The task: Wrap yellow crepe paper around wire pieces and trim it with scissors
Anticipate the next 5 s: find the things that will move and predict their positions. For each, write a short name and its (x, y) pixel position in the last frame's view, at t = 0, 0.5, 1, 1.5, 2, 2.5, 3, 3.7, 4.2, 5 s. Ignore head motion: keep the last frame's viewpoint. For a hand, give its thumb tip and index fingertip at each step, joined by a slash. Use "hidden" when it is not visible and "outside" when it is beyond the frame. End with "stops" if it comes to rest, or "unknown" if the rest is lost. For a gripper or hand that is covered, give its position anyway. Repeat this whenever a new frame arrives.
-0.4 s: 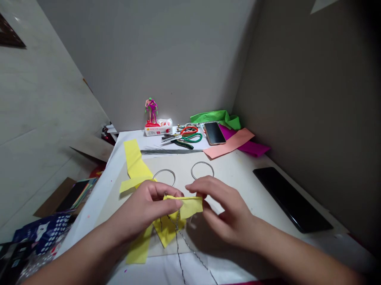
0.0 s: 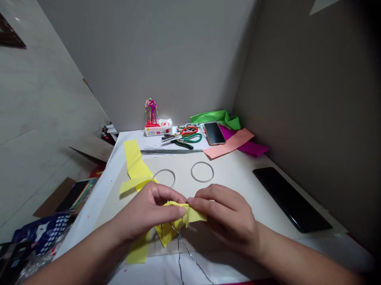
twisted wire figure with yellow crepe paper: (180, 219) (182, 213) (185, 211) (184, 210) (183, 215) (177, 208) (178, 211) (181, 215) stops
left hand: (187, 210)/(188, 207) (192, 210)/(191, 212) (189, 209)/(196, 218) (191, 211)/(195, 186) (185, 208)/(203, 204) (186, 201)/(192, 203) (187, 201)/(188, 200) (191, 204)/(191, 202) (193, 214)/(195, 207) (188, 208)/(194, 214)
right hand: (202, 209)/(190, 203) (196, 200)/(196, 207) (193, 200)/(202, 211) (194, 203)/(202, 212) (195, 204)/(200, 215) (198, 191)/(199, 200) (196, 199)/(192, 199) (204, 207)/(191, 200) (198, 205)/(195, 207) (190, 206)/(201, 213)

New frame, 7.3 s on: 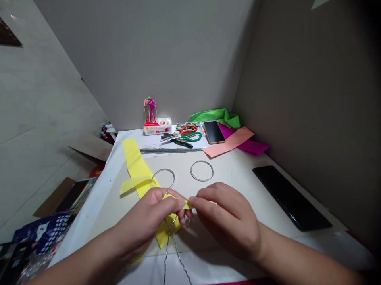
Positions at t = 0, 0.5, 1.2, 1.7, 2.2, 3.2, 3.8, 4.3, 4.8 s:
twisted wire figure with yellow crepe paper: (173, 219) (178, 220) (172, 223) (169, 203) (174, 218) (194, 244) (196, 242) (198, 244) (196, 238)
thin ring of white tape: (202, 171) (202, 171) (201, 172) (185, 172) (172, 186) (168, 204) (179, 210) stops
left hand: (183, 204)/(187, 221) (183, 198)/(192, 216) (178, 205)/(179, 222) (173, 184)/(171, 199) (179, 204)/(180, 222) (197, 240)/(207, 268) (201, 232)/(208, 259) (198, 238)/(205, 267) (200, 230)/(205, 258)
right hand: (202, 209)/(187, 201) (203, 209)/(191, 204) (207, 177)/(202, 179) (201, 181)/(196, 185) (198, 191)/(188, 190) (192, 216)/(185, 213) (199, 206)/(195, 210) (193, 231)/(181, 215) (194, 219)/(189, 216)

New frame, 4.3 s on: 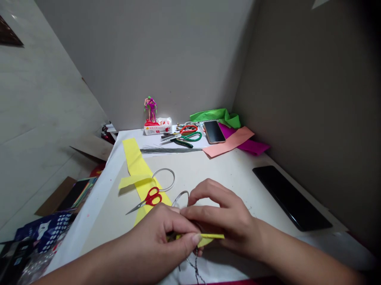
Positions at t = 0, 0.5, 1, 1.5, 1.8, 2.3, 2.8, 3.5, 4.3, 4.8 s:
twisted wire figure with yellow crepe paper: (197, 243) (196, 237) (192, 243) (188, 240) (181, 209) (180, 196) (180, 206) (182, 209) stops
thin ring of white tape: (179, 207) (179, 209) (182, 214) (183, 201) (202, 194) hidden hidden (201, 192) stops
left hand: (198, 236)/(204, 265) (200, 229)/(204, 257) (202, 232)/(204, 259) (196, 230)/(207, 248) (180, 191)/(186, 199) (172, 181)/(179, 182) (176, 188)/(185, 190) (182, 193)/(186, 201) (183, 188)/(189, 195) (182, 190)/(189, 196)
right hand: (192, 230)/(181, 214) (193, 218)/(188, 215) (191, 205)/(193, 210) (193, 195)/(191, 170) (205, 179)/(199, 166) (192, 197)/(182, 178) (192, 201)/(180, 184) (194, 201)/(186, 197) (191, 191)/(192, 189) (193, 199)/(193, 192)

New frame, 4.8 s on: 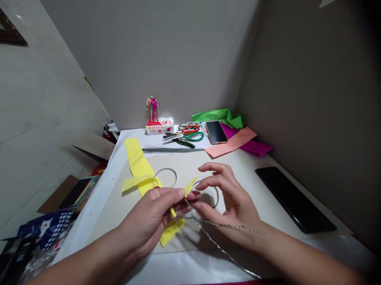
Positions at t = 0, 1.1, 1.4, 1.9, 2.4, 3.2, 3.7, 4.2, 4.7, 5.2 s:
twisted wire figure with yellow crepe paper: (189, 209) (194, 207) (192, 207) (193, 212) (189, 215) (190, 214) (187, 210) (187, 211) (185, 228) (197, 223)
left hand: (187, 190)/(195, 196) (198, 201)/(206, 205) (196, 200)/(203, 202) (193, 200)/(201, 213) (190, 200)/(193, 219) (193, 203)/(197, 216) (193, 205)/(196, 214) (195, 209)/(200, 216) (187, 221)/(203, 219) (196, 229)/(205, 234)
right hand: (198, 199)/(198, 192) (207, 194)/(204, 182) (203, 192)/(198, 182) (204, 196)/(200, 185) (208, 208)/(198, 193) (207, 206)/(205, 194) (201, 202)/(205, 188) (203, 199)/(206, 189) (212, 221)/(216, 226) (208, 219)/(213, 205)

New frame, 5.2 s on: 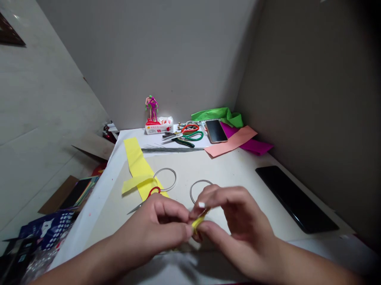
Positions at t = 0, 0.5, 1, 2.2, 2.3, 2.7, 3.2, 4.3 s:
twisted wire figure with yellow crepe paper: (194, 226) (184, 213) (189, 186) (182, 196) stops
left hand: (193, 232)/(203, 238) (188, 216)/(202, 226) (166, 173)/(166, 164) (190, 203)/(185, 207) (189, 200)/(183, 204) (190, 197)/(184, 202) (196, 201)/(190, 201) (197, 203)/(195, 207)
right hand: (206, 222)/(210, 208) (196, 206)/(199, 192) (216, 178)/(229, 174) (198, 193)/(205, 183) (202, 192)/(205, 185) (197, 197)/(196, 200) (199, 196)/(198, 197) (202, 198)/(200, 201)

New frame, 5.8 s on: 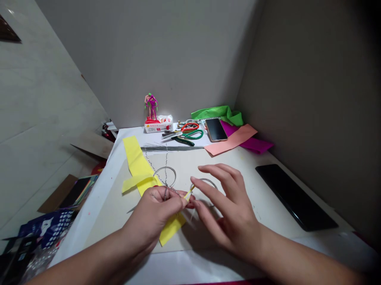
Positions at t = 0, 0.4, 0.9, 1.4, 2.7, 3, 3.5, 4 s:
twisted wire figure with yellow crepe paper: (177, 194) (181, 198) (182, 196) (183, 196) (184, 205) (184, 210) (186, 212) (184, 208)
left hand: (189, 199)/(186, 204) (193, 211)/(189, 216) (196, 207)/(189, 212) (195, 206)/(189, 207) (195, 207)/(197, 186) (191, 206)/(202, 204) (189, 208)/(198, 209) (193, 208)/(200, 203)
right hand: (203, 203)/(193, 185) (196, 202)/(192, 190) (198, 202)/(192, 199) (202, 201)/(194, 202) (201, 197)/(208, 198) (199, 199)/(210, 200) (201, 206)/(205, 205) (206, 203)/(204, 205)

